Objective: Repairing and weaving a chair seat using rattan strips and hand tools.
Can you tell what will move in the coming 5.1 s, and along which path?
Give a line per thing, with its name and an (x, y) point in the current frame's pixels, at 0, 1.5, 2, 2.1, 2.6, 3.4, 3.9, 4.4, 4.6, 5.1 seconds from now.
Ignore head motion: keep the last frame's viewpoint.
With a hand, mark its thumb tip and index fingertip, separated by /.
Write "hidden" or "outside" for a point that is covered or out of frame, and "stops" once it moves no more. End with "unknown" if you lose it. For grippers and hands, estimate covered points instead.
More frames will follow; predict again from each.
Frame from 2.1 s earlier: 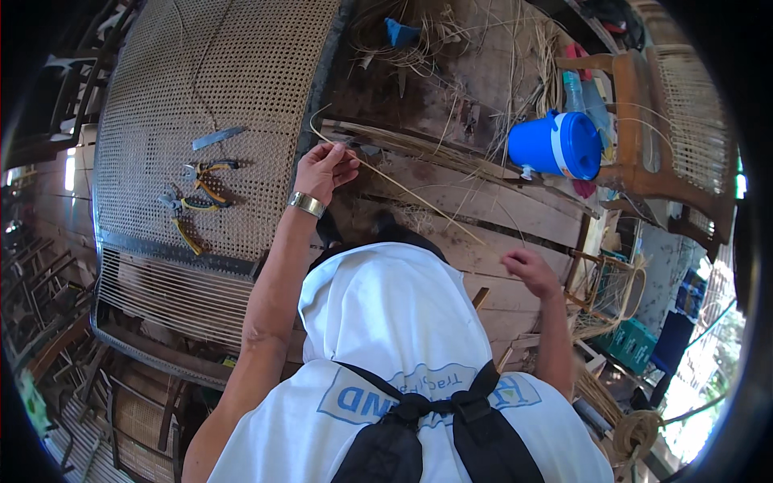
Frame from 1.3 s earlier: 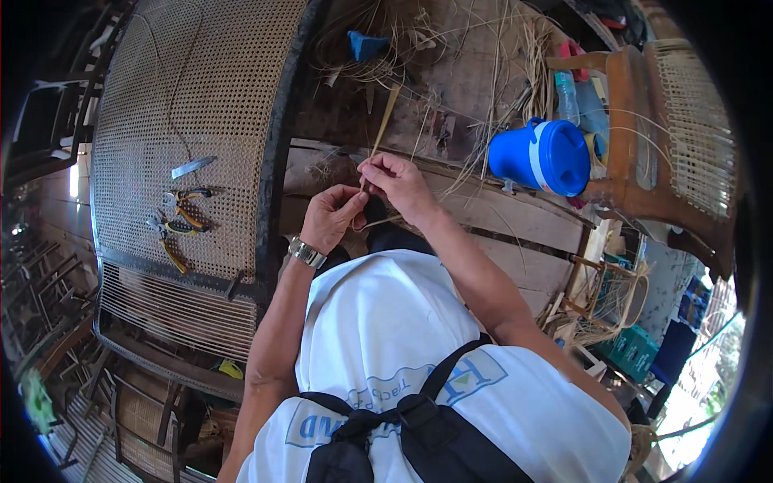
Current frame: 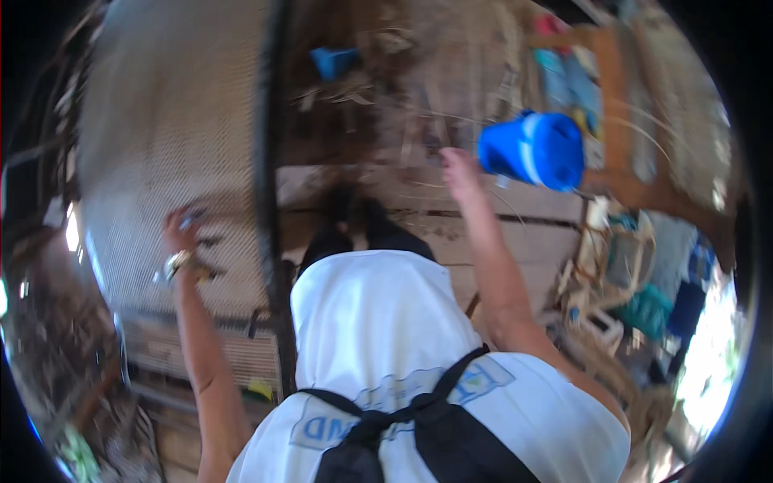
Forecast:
long rattan strip: (442, 135) (438, 138) (438, 140) (438, 140) (431, 141) (427, 152) (425, 161) (421, 176) (404, 231) (410, 226)
flat metal knife blade: (191, 219) (423, 110) (426, 114) (423, 114) (413, 113) (425, 137) (424, 140) (425, 138) (425, 140) (408, 164)
left hand: (198, 216)/(188, 204) (413, 118)/(410, 120) (426, 100)/(424, 107) (421, 99)/(419, 107) (404, 119)/(400, 125) (421, 133)/(408, 134) (417, 139)/(410, 138) (419, 138)/(412, 136) (417, 143)/(410, 139) (411, 165)/(393, 173)
right hand: (447, 151)/(450, 154) (437, 158)/(442, 161) (433, 167)/(440, 164) (435, 164)/(442, 163) (429, 172)/(433, 173) (427, 174)/(427, 182) (426, 184)/(422, 192) (425, 237)/(419, 249) (407, 329)/(406, 340) (432, 321)/(430, 321)

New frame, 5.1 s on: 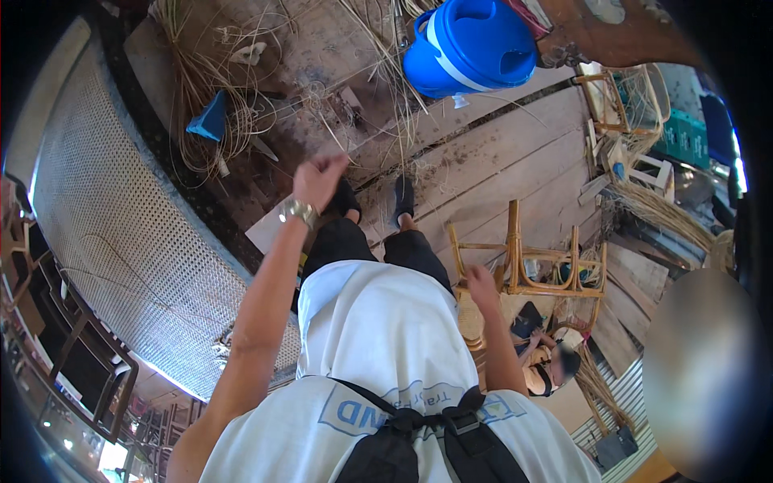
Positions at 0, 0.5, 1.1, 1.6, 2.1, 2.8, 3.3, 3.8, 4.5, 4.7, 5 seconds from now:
long rattan strip: (392, 201) (378, 209) (389, 247) (364, 278) (294, 325) (289, 385) (300, 377) (325, 355) (321, 333) (320, 327) (335, 336)
flat metal knife blade: (337, 160) (330, 216) (272, 299) (272, 340) (250, 364) (258, 366) (258, 366) (281, 368) stops
yellow-green pruning shears: hidden (239, 363) (239, 363) (239, 363) (239, 363) (240, 357) (211, 375) (273, 289) (339, 299) (339, 313) (334, 325)
left hand: (344, 157)/(336, 173) (353, 210)/(360, 216) (281, 269)/(284, 266) (276, 312)/(277, 308) (240, 353)/(239, 350) (259, 412)/(256, 410) (287, 405)/(284, 400) (283, 366)/(282, 367) (271, 337)/(269, 338) (290, 351)/(290, 352) (282, 367)/(286, 360)
right hand: (469, 273)/(468, 272) (409, 223)/(400, 225) (487, 225)/(483, 226) (453, 244)/(448, 244) (343, 300)/(349, 296) (244, 343)/(236, 337) (215, 357)/(209, 354) (285, 229)/(265, 261) (358, 268)/(335, 268) (354, 285)/(336, 283) (344, 300)/(333, 298)

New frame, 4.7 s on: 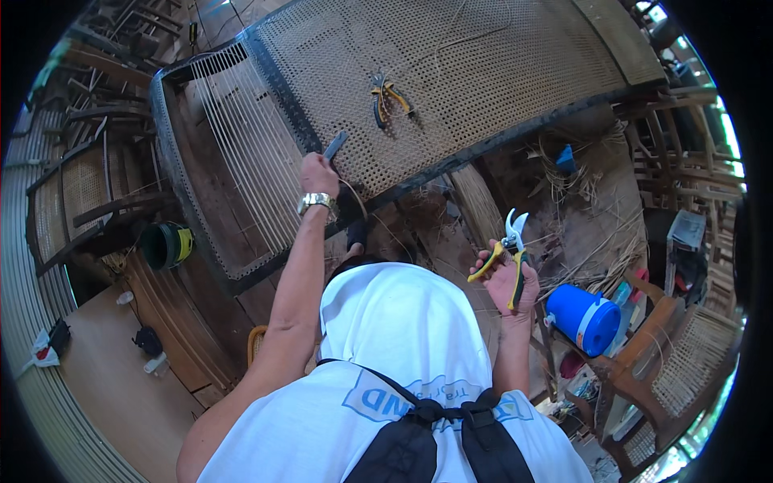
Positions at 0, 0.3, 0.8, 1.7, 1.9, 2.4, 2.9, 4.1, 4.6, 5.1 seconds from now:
long rattan strip: (359, 202) (336, 217) (333, 194) (328, 183) (328, 183) (328, 181) (385, 205) (411, 239) (418, 253) (390, 271)
flat metal knife blade: (333, 147) (333, 147) (349, 131) (373, 122) (373, 126) (382, 140) (375, 139) stops
yellow-green pruning shears: (508, 250) (492, 243) (495, 255) (495, 252) (495, 252) (489, 256) (447, 216) (438, 229) (448, 244) (424, 216)
left hand: (328, 160)/(324, 160) (299, 144)/(303, 150) (342, 137)/(345, 128) (359, 133)/(366, 127) (360, 134)/(365, 129) (370, 135)/(368, 131) (402, 155)/(401, 163) (420, 201)/(419, 204) (428, 220)/(426, 222) (376, 243)/(370, 225)
right hand: (529, 264)/(494, 242) (515, 254)/(477, 237) (514, 269)/(481, 249) (515, 267)/(480, 247) (514, 268)/(480, 248) (509, 269)/(475, 251) (442, 221)/(435, 215) (435, 242)/(426, 232) (446, 260)/(432, 246) (423, 236)/(437, 202)

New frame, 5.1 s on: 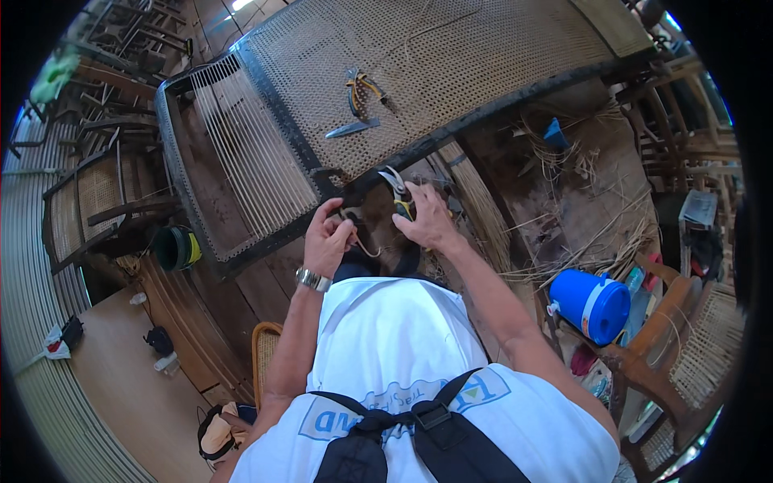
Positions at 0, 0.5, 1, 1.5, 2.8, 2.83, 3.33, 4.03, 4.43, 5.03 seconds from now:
long rattan strip: (366, 250) (320, 246) (309, 203) (282, 254) (333, 284) (334, 283) (349, 271) (350, 287) (221, 321) (248, 253)
yellow-green pruning shears: (401, 196) (350, 155) stops
left hand: (349, 221)/(346, 206) (311, 232)/(312, 232) (274, 180)/(279, 186) (98, 238)/(99, 238) (166, 312)/(160, 320) (163, 312)/(157, 320) (291, 273)/(275, 254) (305, 309)/(307, 307) (172, 330)/(173, 325) (166, 243)/(168, 239)
right hand: (401, 215)/(415, 182) (355, 174)/(349, 142) (336, 221)/(336, 222) (444, 263)/(445, 264) (481, 262)/(484, 258) (479, 262)/(483, 257) (364, 269)/(366, 264) (393, 267)/(396, 266) (369, 253)/(372, 241) (351, 271)/(353, 274)

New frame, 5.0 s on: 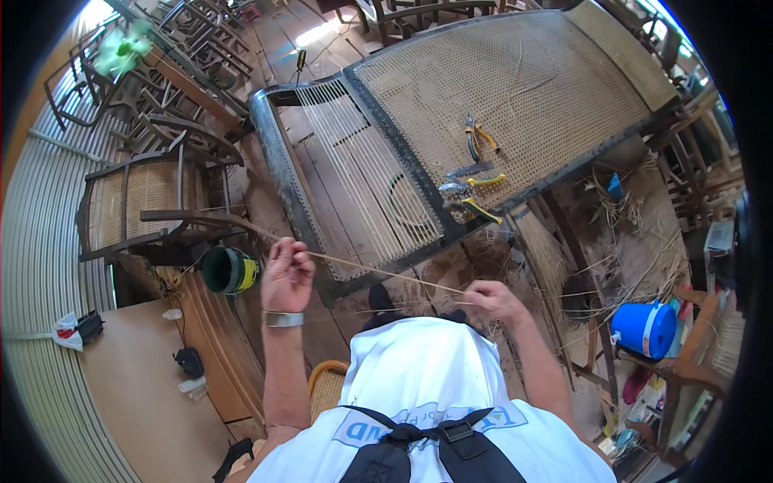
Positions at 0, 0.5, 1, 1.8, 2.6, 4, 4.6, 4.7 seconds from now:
long rattan strip: (380, 272) (369, 284) (386, 265) (452, 260) (467, 255) (491, 222) (479, 258) (471, 264)
yellow-green pruning shears: (469, 192) (469, 192) (469, 192) (469, 192) (469, 192) (524, 235) (481, 203) (468, 192)
left hand: (282, 246)/(285, 241) (298, 222)/(307, 222) (363, 226)/(368, 225) (429, 219)/(434, 219) (459, 232)/(464, 233) (493, 222)/(492, 227) (467, 230)/(465, 230) (455, 236)/(453, 234)
right hand: (471, 300)/(470, 303) (505, 291)/(511, 287) (404, 282)/(401, 285) (467, 286)/(466, 290) (485, 262)/(483, 263) (527, 253)/(510, 238) (479, 226)/(486, 196) (465, 214)/(470, 183)

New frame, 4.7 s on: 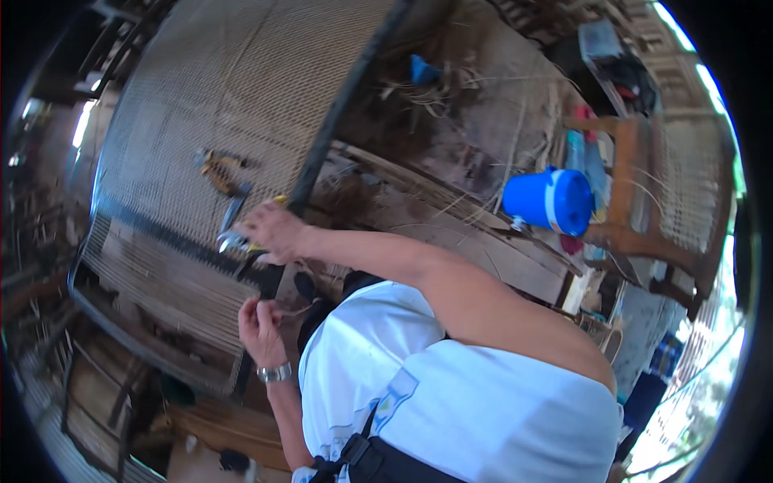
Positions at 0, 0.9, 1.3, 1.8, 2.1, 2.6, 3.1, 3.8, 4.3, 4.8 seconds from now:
long rattan strip: (296, 310) (300, 300) (295, 323) (283, 334) (266, 354) (237, 393) (227, 359) (258, 310) (273, 280) (275, 258)
yellow-green pruning shears: (248, 235) (247, 231) (247, 231) (247, 231) (247, 231) (247, 231) (247, 231) (267, 225) (295, 247) (296, 228)
short rattan strip: hidden hidden hidden (311, 179) (250, 216) (224, 357) (211, 312) (198, 244) (236, 168) (253, 138)
left hand: (262, 303)/(261, 297) (263, 316)/(263, 309) (260, 340)/(258, 334) (258, 343)/(257, 339) (239, 352)/(239, 346) (215, 359)/(219, 353) (206, 339)/(210, 333) (230, 278)/(236, 273) (252, 234)/(260, 236) (260, 207)/(266, 209)
right hand: (262, 256)/(243, 225) (386, 130)/(388, 131) (374, 109)/(376, 112) (310, 197)/(307, 204) (271, 279)/(274, 286) (231, 361)/(235, 358) (279, 262)/(251, 222) (286, 243)/(272, 217) (303, 273)/(291, 239) (298, 250)/(289, 220)

